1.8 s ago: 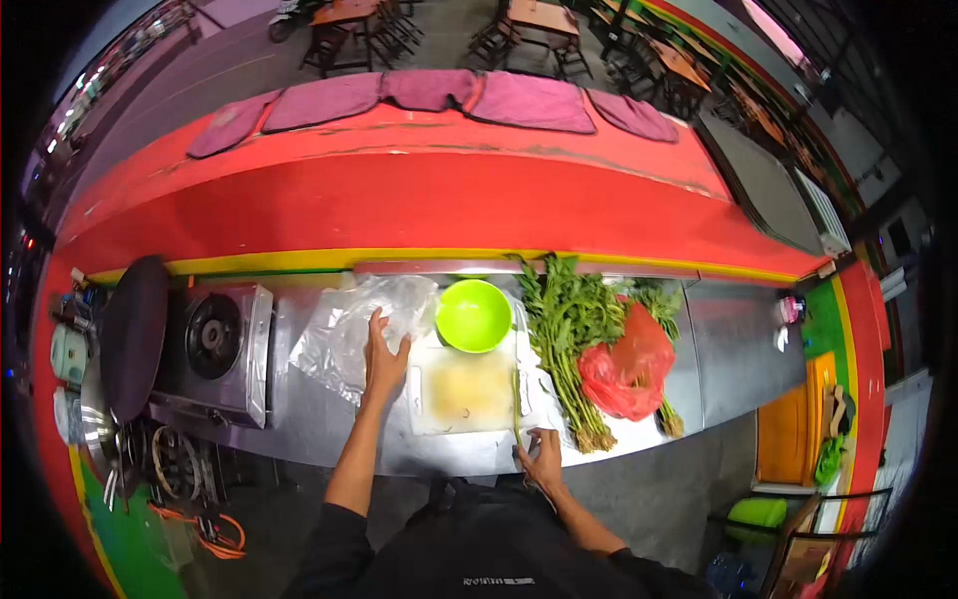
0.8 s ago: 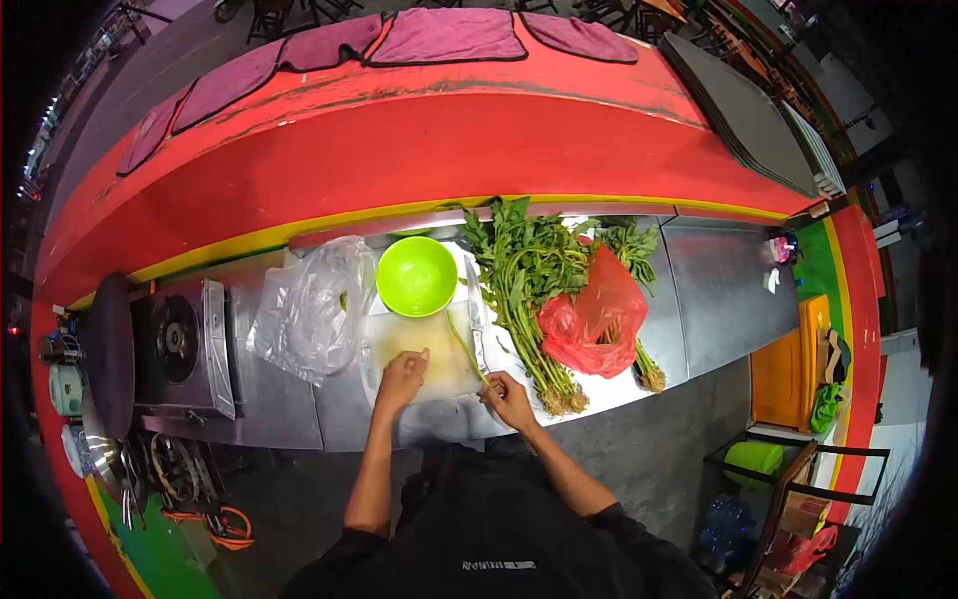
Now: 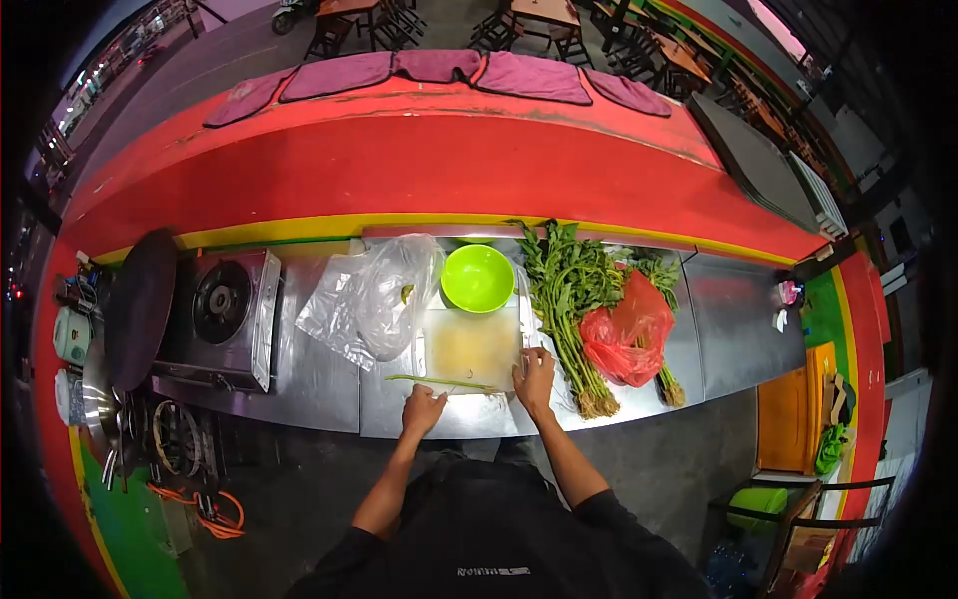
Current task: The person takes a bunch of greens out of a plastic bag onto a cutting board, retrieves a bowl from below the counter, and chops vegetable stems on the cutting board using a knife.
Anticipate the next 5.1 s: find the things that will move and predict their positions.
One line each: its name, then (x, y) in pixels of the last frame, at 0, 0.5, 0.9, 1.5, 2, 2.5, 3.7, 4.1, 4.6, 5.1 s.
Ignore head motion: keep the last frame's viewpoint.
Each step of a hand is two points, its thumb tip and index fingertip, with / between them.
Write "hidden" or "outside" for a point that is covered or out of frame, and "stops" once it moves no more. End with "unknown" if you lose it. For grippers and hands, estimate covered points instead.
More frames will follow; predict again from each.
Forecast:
green vegetable stem: (445, 382) (447, 390) (465, 366) (474, 363) (471, 362) (456, 371) (456, 368) stops
kitchen knife: (524, 332) (534, 343) (520, 378) (519, 385) (513, 387) (507, 363) (533, 383) (523, 384) (525, 383) (533, 376)
small green stem piece: hidden hidden hidden hidden (538, 316) (538, 316) (390, 289) hidden hidden hidden
left hand: (445, 396)/(429, 393) (466, 387)/(466, 382) (485, 361)/(486, 357) (494, 357)/(494, 356) (494, 356)/(495, 355) (495, 360)/(494, 357) (397, 290)/(388, 286) (401, 307)/(376, 285) (420, 320)/(388, 290) (477, 376)/(475, 354)
right hand: (518, 368)/(524, 350) (531, 363)/(539, 359) (533, 418)/(539, 401) (537, 425)/(538, 407) (526, 423)/(529, 402) (523, 397)/(524, 380) (544, 424)/(544, 412) (531, 427)/(530, 416) (532, 427)/(529, 420) (538, 417)/(534, 415)

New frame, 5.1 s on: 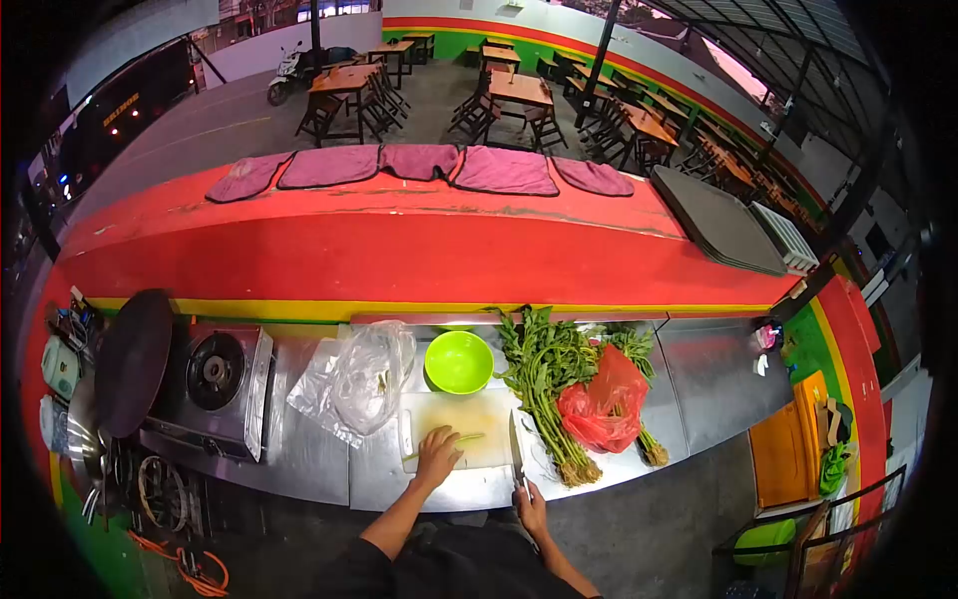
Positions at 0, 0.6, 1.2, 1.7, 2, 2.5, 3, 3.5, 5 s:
green vegetable stem: (448, 443) (463, 453) (441, 481) (419, 449) (398, 448) (414, 423) (409, 445) (467, 461) (436, 450)
kitchen knife: (515, 451) (526, 450) (496, 411) (486, 411) (448, 428) (478, 417) (471, 431) (533, 444) (461, 377)
left hand: (461, 452)/(458, 433) (466, 456)/(467, 452) (456, 485)/(460, 477) (398, 446)/(402, 440) (133, 375)/(132, 368) (94, 402)/(96, 407) (141, 328)/(135, 320) (146, 443)/(141, 442) (440, 456)/(445, 452)
right hand: (522, 487)/(518, 486) (527, 488)/(521, 488) (483, 470)/(472, 474) (470, 479)/(465, 481) (411, 496)/(420, 494) (419, 490)/(427, 483) (438, 526)/(444, 519) (505, 533)/(507, 525) (440, 460)/(441, 453)

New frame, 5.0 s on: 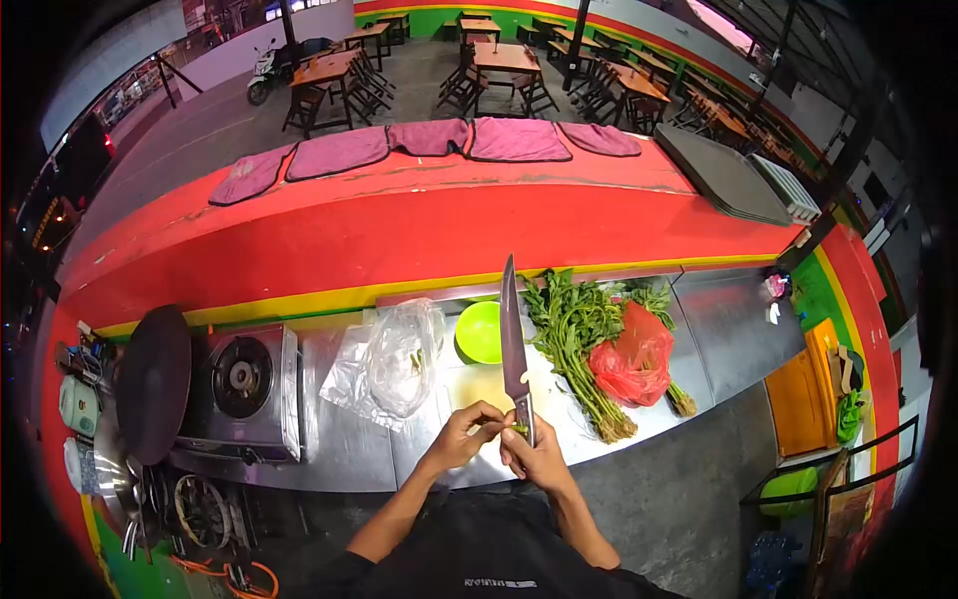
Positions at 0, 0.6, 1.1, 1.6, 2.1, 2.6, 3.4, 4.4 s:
green vegetable stem: (491, 421) (456, 396) (458, 389) (445, 385) hidden hidden hidden (409, 386)
kitchen knife: (513, 344) (494, 374) (497, 374) (480, 371) (692, 163) (720, 170) (569, 294) (458, 389)
left hand: (501, 426)/(502, 421) (462, 401)/(468, 391) (470, 392)/(474, 384) (455, 388)/(460, 380) (560, 485)/(560, 462) (550, 442)/(558, 424) (457, 406)/(463, 407) (439, 403)/(440, 397)
right hand: (504, 429)/(501, 423) (505, 441)/(501, 420) (511, 445)/(505, 417) (500, 442)/(494, 415) (675, 209)/(651, 206) (703, 193)/(686, 190) (575, 373)/(555, 368) (494, 465)/(482, 436)

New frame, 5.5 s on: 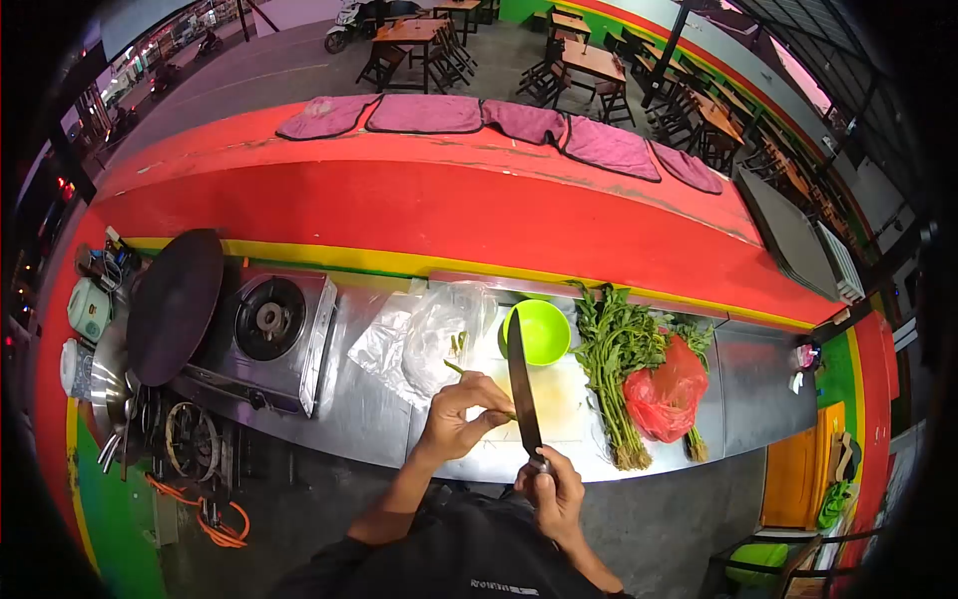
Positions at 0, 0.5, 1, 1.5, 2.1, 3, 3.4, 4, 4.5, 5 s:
green vegetable stem: (477, 383) (475, 383) (504, 416) (509, 420) (500, 404) (502, 413) (492, 395) (500, 415) (507, 410) (510, 420)
kitchen knife: (522, 389) (515, 398) (536, 399) (553, 390) (520, 394) (534, 377) (512, 386) (521, 381) (525, 392) (525, 390)
left hand: (511, 418)/(507, 414) (504, 408)/(501, 398) (508, 415)/(509, 416) (527, 427)/(523, 424) (516, 408)/(516, 407) (519, 425)/(516, 424) (499, 395)/(495, 400) (515, 421)/(513, 417) (512, 418)/(516, 410) (519, 426)/(518, 424)
right hand: (536, 474)/(532, 446) (532, 482)/(530, 449) (549, 482)/(544, 454) (557, 479)/(550, 451) (543, 472)/(539, 448) (546, 464)/(541, 436) (533, 467)/(526, 443) (540, 464)/(534, 438) (547, 470)/(539, 447) (543, 472)/(538, 445)

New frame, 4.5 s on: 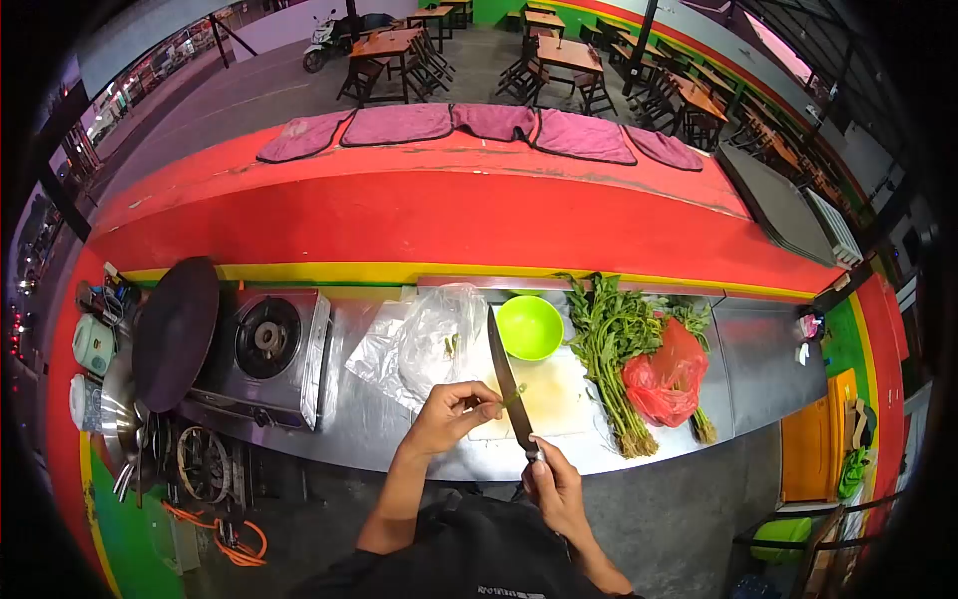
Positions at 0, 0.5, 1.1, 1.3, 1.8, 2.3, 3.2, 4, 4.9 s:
green vegetable stem: (491, 404) (494, 414) (494, 413) (518, 421) (591, 421) (631, 417) (635, 404) (636, 413) (631, 417)
kitchen knife: (507, 385) (507, 382) (509, 393) (527, 391) (591, 403) (631, 398) (636, 390) (638, 409) (625, 418)
left hand: (496, 411)/(500, 403) (503, 419)/(503, 417) (497, 411)/(503, 415) (521, 425)/(523, 424) (598, 427)/(594, 432) (628, 427)/(627, 427) (631, 411)/(630, 415) (628, 427)/(629, 428) (622, 432)/(622, 436)
right hand: (535, 462)/(527, 439) (532, 463)/(525, 437) (534, 469)/(527, 444) (558, 465)/(547, 440) (628, 465)/(611, 444) (661, 454)/(641, 437) (668, 449)/(650, 431) (667, 465)/(647, 448) (656, 473)/(639, 456)

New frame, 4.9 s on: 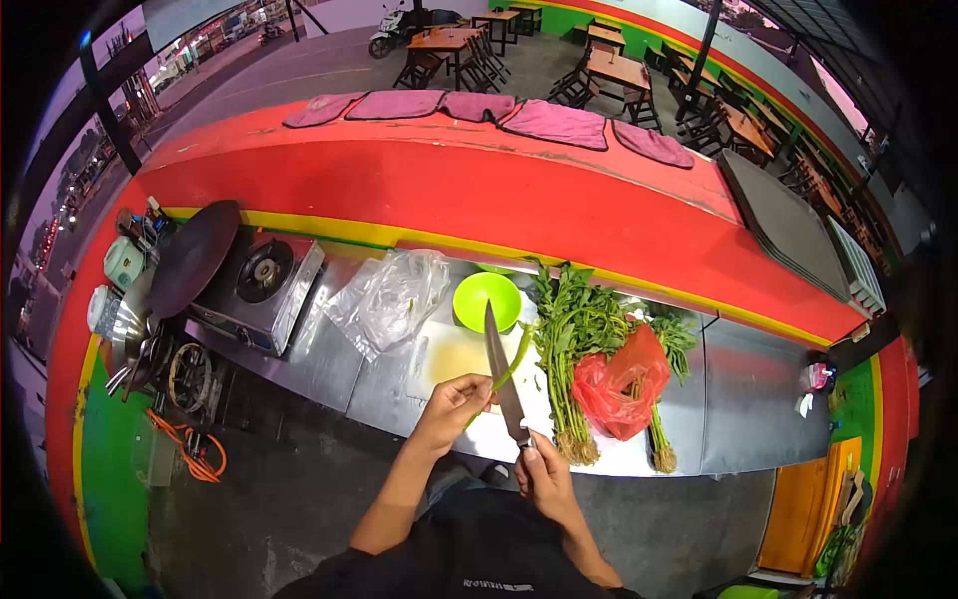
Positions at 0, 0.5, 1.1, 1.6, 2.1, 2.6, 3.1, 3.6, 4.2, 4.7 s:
green vegetable stem: (506, 376) (517, 387) (507, 372) (524, 378) (528, 375) (511, 351) (527, 352) (523, 342) (521, 346) (516, 324)
kitchen knife: (503, 377) (515, 372) (500, 388) (498, 377) (508, 374) (491, 386) (499, 381) (496, 388) (490, 384) (487, 389)
left hand: (490, 388)/(494, 394) (496, 405)/(498, 411) (486, 396)/(489, 403) (492, 399)/(497, 403) (490, 404)/(494, 411) (473, 389)/(482, 396) (486, 405)/(486, 412) (480, 387)/(490, 393) (484, 409)/(489, 402) (477, 387)/(480, 372)
right hand: (525, 451)/(516, 427) (534, 444)/(520, 424) (526, 460)/(513, 438) (520, 451)/(508, 427) (524, 447)/(512, 425) (515, 459)/(503, 437) (520, 455)/(506, 432) (519, 460)/(508, 436) (516, 456)/(505, 433) (512, 461)/(500, 442)

